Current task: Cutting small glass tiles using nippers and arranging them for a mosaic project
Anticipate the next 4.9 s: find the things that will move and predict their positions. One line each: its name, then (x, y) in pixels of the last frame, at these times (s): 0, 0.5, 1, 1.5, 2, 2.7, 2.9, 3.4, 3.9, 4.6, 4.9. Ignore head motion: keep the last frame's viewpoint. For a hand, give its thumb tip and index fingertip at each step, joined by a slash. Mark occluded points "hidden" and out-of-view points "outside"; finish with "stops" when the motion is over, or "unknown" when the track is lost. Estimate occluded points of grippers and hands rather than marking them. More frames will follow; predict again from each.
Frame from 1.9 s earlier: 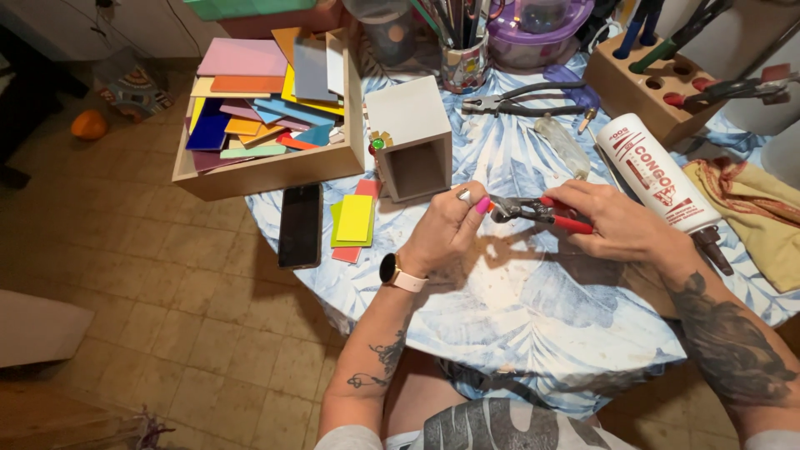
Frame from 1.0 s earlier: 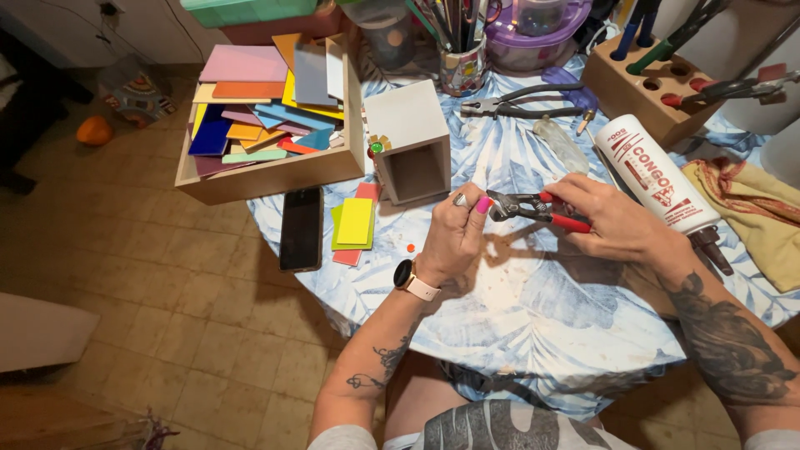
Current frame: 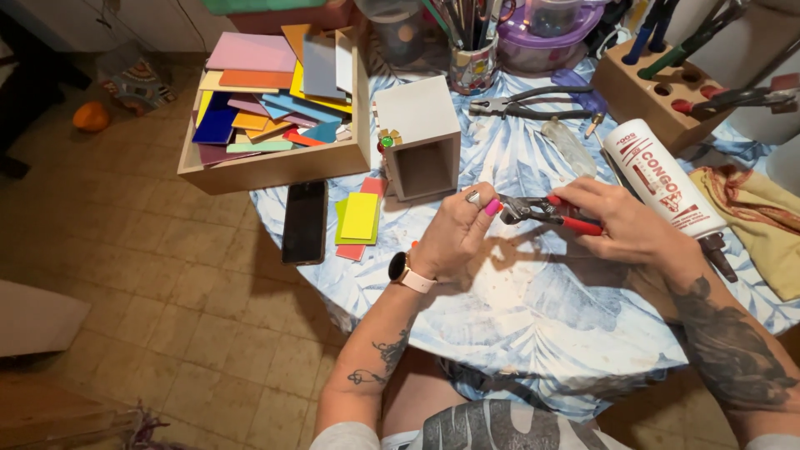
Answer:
right hand: (581, 239)/(550, 195) (572, 240)/(544, 200) (575, 235)/(553, 215) (576, 243)/(544, 205) (576, 245)/(544, 207) (576, 235)/(552, 199) (575, 239)/(552, 194) (575, 238)/(549, 196) stops

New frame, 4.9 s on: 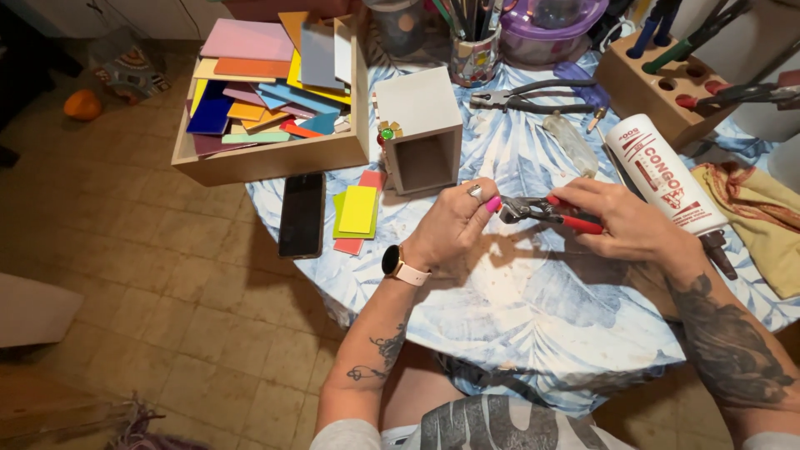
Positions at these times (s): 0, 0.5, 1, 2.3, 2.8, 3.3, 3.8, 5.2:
red-handled tile nippers: (544, 210) (542, 212) (543, 211) (573, 179) (553, 203) (552, 203) (544, 196) (535, 204)
small orange glass tile piece: hidden hidden hidden (520, 202) (533, 217) (532, 221) (486, 190) (497, 196)
left hand: (496, 200)/(487, 211) (499, 202)/(488, 215) (496, 202)/(487, 215) (514, 202)/(517, 186) (523, 217)/(521, 188) (532, 208)/(538, 220) (481, 179)/(484, 201) (494, 187)/(486, 211)
right hand: (580, 238)/(549, 196) (577, 239)/(550, 200) (579, 233)/(553, 200) (532, 218)/(548, 189) (531, 218)/(548, 191) (527, 221)/(542, 195) (564, 217)/(557, 198) (558, 229)/(545, 196)

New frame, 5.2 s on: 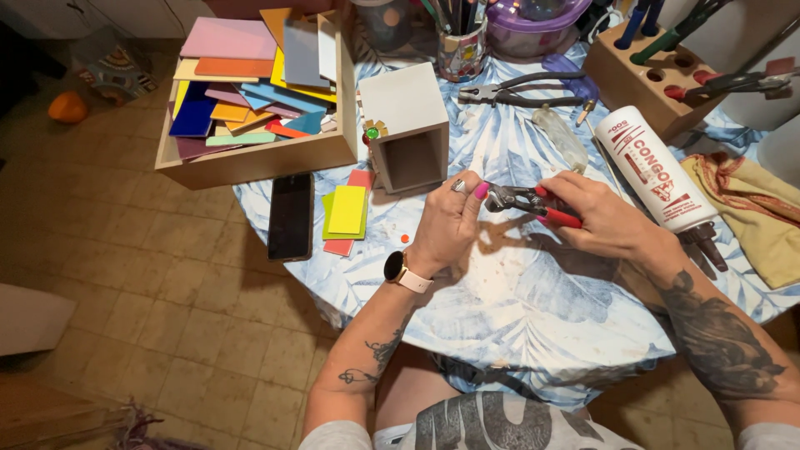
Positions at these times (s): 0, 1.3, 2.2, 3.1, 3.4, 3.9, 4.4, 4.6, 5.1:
red-handled tile nippers: (526, 200) (548, 212) (537, 219) (482, 71) (467, 67) (470, 61) (487, 59) stops
small orange glass tile piece: (486, 194) hidden (399, 253) stops
clear-handled glass cutter: (561, 139) (561, 139) (561, 139) (561, 139) (561, 139) (554, 127) (546, 115) (543, 116) (517, 65)
left hand: (483, 185)/(476, 209) (396, 241)/(390, 234) (402, 289)/(398, 258) (447, 291)/(461, 276) (446, 285)/(453, 273) (474, 294)/(483, 280) (498, 299)/(502, 289) (500, 295)/(505, 285) (489, 287)/(496, 275)
right hand: (550, 225)/(536, 191) (583, 255)/(600, 221) (583, 259)/(603, 224) (524, 98)/(553, 65) (490, 106)/(512, 63) (486, 114)/(485, 47) (542, 133)/(568, 115) (558, 136)/(568, 122) (528, 86)/(524, 63)

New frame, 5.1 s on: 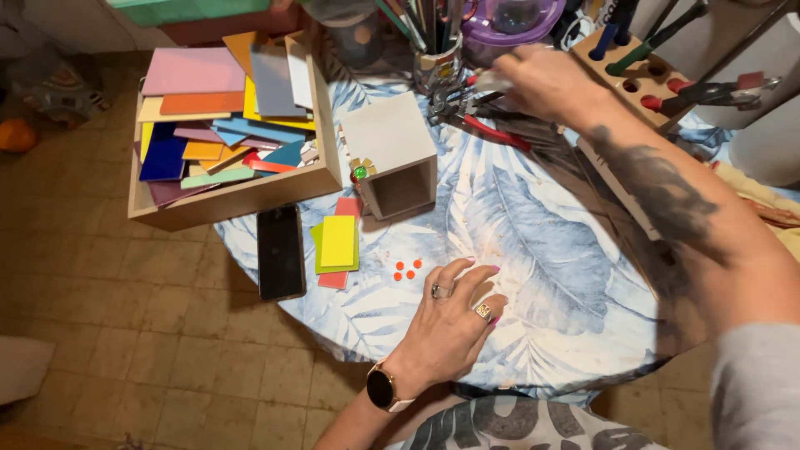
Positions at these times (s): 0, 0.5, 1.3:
clear-handled glass cutter: (496, 82) (521, 102) (521, 102)
white Congo glue bottle: (609, 185) (642, 163) (427, 112)
left hand: (491, 316)/(496, 303) (532, 324)/(517, 307) (519, 350)/(527, 332)
right hand: (507, 99)/(501, 76) (612, 177)/(661, 161) (422, 133)/(438, 114)

